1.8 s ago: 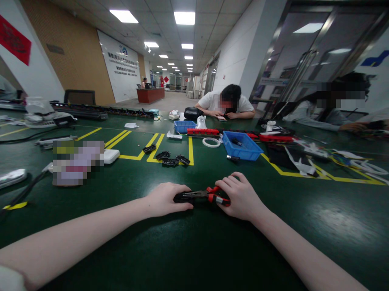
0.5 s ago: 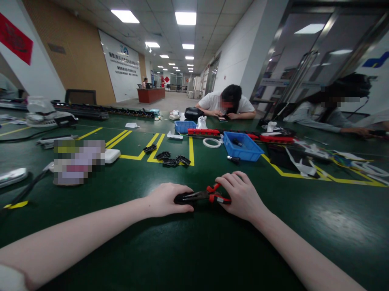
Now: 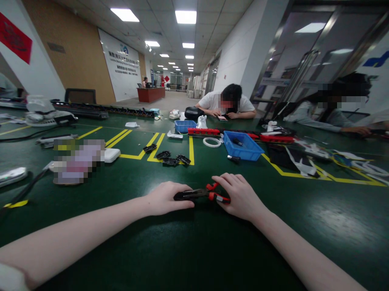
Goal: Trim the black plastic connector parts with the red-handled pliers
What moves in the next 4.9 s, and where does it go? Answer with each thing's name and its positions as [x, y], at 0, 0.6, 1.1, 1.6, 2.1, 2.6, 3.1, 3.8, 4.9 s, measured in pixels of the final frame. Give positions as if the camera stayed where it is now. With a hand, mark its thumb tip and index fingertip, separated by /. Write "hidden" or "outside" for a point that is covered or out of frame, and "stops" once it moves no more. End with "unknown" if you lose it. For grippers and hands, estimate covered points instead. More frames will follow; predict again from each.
red-handled pliers: [207, 192] [207, 193] [207, 193] [208, 194] [209, 195] [208, 194] [210, 193] [213, 188] [215, 189]
left hand: [194, 205]/[195, 197] [193, 205]/[195, 198] [193, 204]/[197, 194] [193, 205]/[196, 191] [193, 206]/[197, 192] [192, 203]/[198, 188] [192, 205]/[199, 191] [191, 201]/[197, 191] [190, 199]/[195, 193]
right hand: [217, 196]/[213, 179] [213, 201]/[208, 181] [212, 199]/[211, 184] [215, 197]/[213, 184] [216, 201]/[214, 190] [217, 201]/[215, 192] [217, 200]/[212, 186] [212, 195]/[216, 186] [217, 187]/[218, 187]

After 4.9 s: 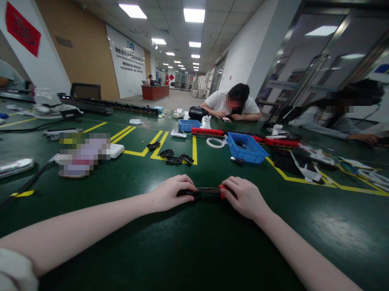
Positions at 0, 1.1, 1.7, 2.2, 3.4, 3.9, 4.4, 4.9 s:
right hand: [221, 187]/[221, 188] [221, 188]/[221, 193] [219, 189]/[221, 193] [214, 201]/[221, 196] [214, 202]/[220, 198] [213, 202]/[220, 198] [214, 200]/[220, 196] [214, 199]/[220, 193]

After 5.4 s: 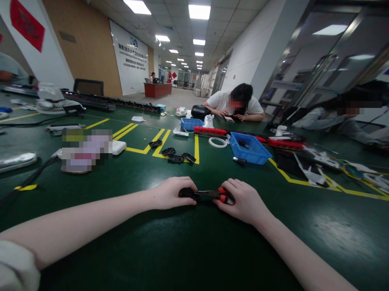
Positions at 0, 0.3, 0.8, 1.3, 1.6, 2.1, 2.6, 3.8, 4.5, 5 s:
left hand: [196, 203]/[197, 195] [196, 204]/[196, 193] [198, 201]/[194, 191] [199, 205]/[193, 194] [199, 204]/[194, 195] [199, 209]/[195, 196] [198, 209]/[194, 196] [198, 211]/[195, 196] [199, 208]/[195, 198] [198, 208]/[194, 199]

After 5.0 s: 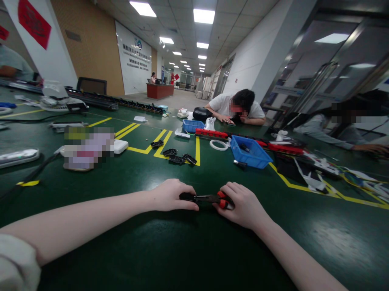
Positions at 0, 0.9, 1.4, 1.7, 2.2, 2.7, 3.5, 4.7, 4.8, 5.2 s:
right hand: [217, 203]/[220, 198] [217, 204]/[220, 199] [217, 205]/[221, 200] [217, 205]/[221, 200] [216, 204]/[219, 197] [216, 203]/[218, 193] [213, 204]/[211, 185] [216, 202]/[220, 199] stops

